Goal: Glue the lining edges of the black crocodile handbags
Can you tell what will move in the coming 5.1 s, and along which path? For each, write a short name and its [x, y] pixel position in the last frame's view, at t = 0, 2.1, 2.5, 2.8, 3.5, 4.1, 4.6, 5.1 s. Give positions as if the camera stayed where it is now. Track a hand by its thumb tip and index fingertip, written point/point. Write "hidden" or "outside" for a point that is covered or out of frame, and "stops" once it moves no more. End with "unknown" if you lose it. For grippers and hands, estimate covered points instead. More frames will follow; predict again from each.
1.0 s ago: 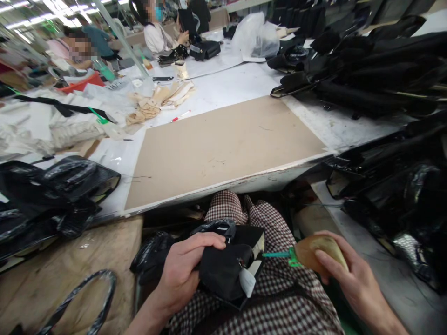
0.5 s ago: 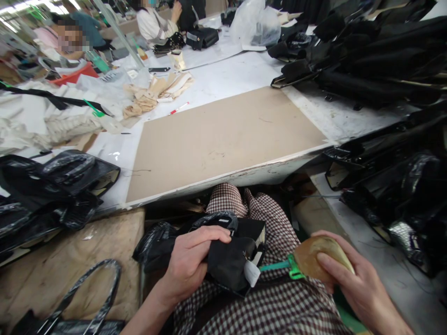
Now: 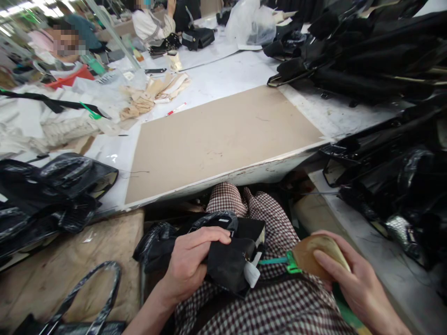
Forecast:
amber glue bottle with green nozzle: [318, 258] [381, 255] outside [406, 247] [344, 211] [339, 188] [294, 171] [355, 241]
black crocodile handbag: [213, 251] [217, 237] [266, 292] [249, 271] [240, 270] [253, 237] [204, 234] [227, 259]
left hand: [208, 249]/[228, 248] [209, 178]/[210, 188] [193, 207]/[192, 206] [181, 220]/[176, 227] [179, 232]/[180, 229] [255, 229]/[244, 235] [249, 241]/[277, 241] [239, 200]/[243, 202]
right hand: [316, 248]/[315, 237] [404, 249]/[354, 229] outside/[412, 239] [446, 241]/[378, 224] [373, 202]/[320, 196] [362, 179]/[317, 178] [321, 156]/[297, 167] [369, 236]/[350, 214]

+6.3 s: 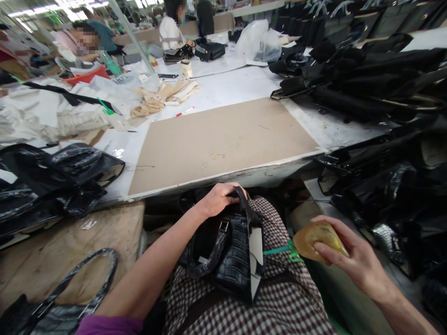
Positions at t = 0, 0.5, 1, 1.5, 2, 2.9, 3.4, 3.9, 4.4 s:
amber glue bottle with green nozzle: [316, 242] [319, 243] [322, 259] [315, 231] [317, 247] [323, 265] [356, 249] [337, 245] [300, 235]
black crocodile handbag: [227, 249] [227, 247] [226, 247] [227, 247] [227, 248] [227, 247] [234, 231] [194, 229] [191, 265]
left hand: [246, 198]/[246, 203] [246, 199]/[246, 203] [247, 199]/[245, 203] [246, 198]/[245, 202] [246, 199]/[246, 202] [247, 199]/[247, 203] [224, 184]/[232, 187] [226, 234]/[235, 235] [224, 267]/[227, 277]
right hand: [316, 243]/[315, 224] [317, 244]/[318, 226] [319, 256]/[316, 238] [314, 232]/[319, 217] [316, 245]/[315, 228] [323, 260]/[319, 244] [366, 248]/[356, 231] [344, 245]/[340, 230] [300, 237]/[302, 221]

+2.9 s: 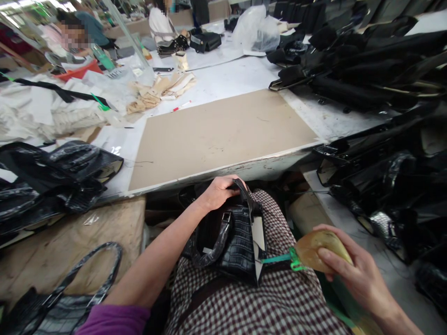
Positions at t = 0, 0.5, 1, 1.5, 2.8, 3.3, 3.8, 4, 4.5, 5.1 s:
amber glue bottle with green nozzle: [320, 251] [352, 236] [334, 232] [298, 224] [301, 230] [299, 229] [299, 232] [300, 233] [302, 235] hidden
black crocodile handbag: [227, 237] [232, 221] [193, 220] [191, 254] [192, 262] stops
left hand: [245, 191]/[245, 195] [222, 176]/[229, 178] [225, 224]/[233, 225] [224, 256]/[226, 265] [229, 268]/[233, 277] [231, 283]/[234, 291] [235, 293]/[233, 298] [233, 290]/[232, 297] [233, 293]/[232, 299] [233, 288]/[235, 297]
right hand: [320, 247]/[317, 232] [361, 234]/[352, 218] [340, 232]/[337, 218] [298, 226]/[301, 211] [300, 232]/[300, 217] [297, 229]/[300, 216] [298, 232]/[300, 219] [300, 232]/[302, 219] [301, 234]/[303, 221] unknown

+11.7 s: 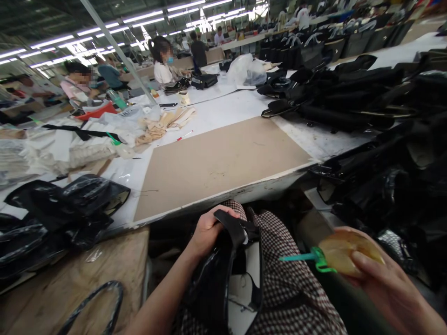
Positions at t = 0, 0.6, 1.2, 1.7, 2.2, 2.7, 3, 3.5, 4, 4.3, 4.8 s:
amber glue bottle with green nozzle: [347, 253] [330, 243] [338, 267] [341, 264] [348, 286] [335, 250] [339, 256] [362, 265] [360, 262] [327, 265] [307, 261]
black crocodile handbag: [225, 277] [235, 276] [236, 276] [238, 276] [239, 276] [240, 278] [240, 277] [240, 272] [206, 247] [197, 264] [201, 267]
left hand: [232, 218]/[236, 219] [252, 225]/[257, 229] [256, 225]/[260, 229] [259, 226]/[262, 231] [260, 226]/[263, 231] [259, 226]/[263, 231] [259, 227]/[263, 232] [252, 219]/[256, 223] [230, 247]/[239, 248] [222, 273]/[228, 274] [226, 270]/[227, 280]
right hand: [353, 250]/[339, 231] [325, 243]/[327, 225] [335, 269]/[330, 245] [338, 265]/[338, 241] [346, 283]/[339, 257] [332, 252]/[336, 235] [335, 258]/[336, 239] [367, 260]/[352, 243] [361, 261]/[349, 246] [329, 265]/[325, 246] [305, 264]/[305, 245]

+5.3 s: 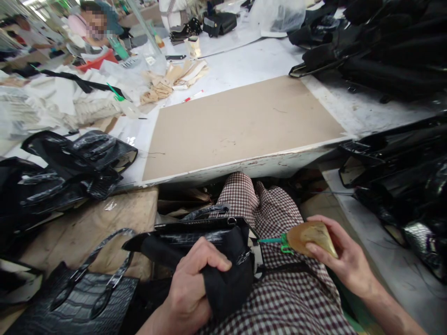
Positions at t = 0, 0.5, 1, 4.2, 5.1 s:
amber glue bottle with green nozzle: [309, 239] [309, 243] [309, 247] hidden [307, 227]
black crocodile handbag: [196, 253] [195, 275] [193, 279] [203, 230] [203, 223]
left hand: [224, 269]/[229, 276] [231, 307]/[229, 312] [232, 307]/[229, 313] [230, 244]/[232, 247] [225, 239]/[230, 244]
right hand: [308, 243]/[311, 223] [308, 246]/[309, 227] [307, 254]/[307, 232] unknown

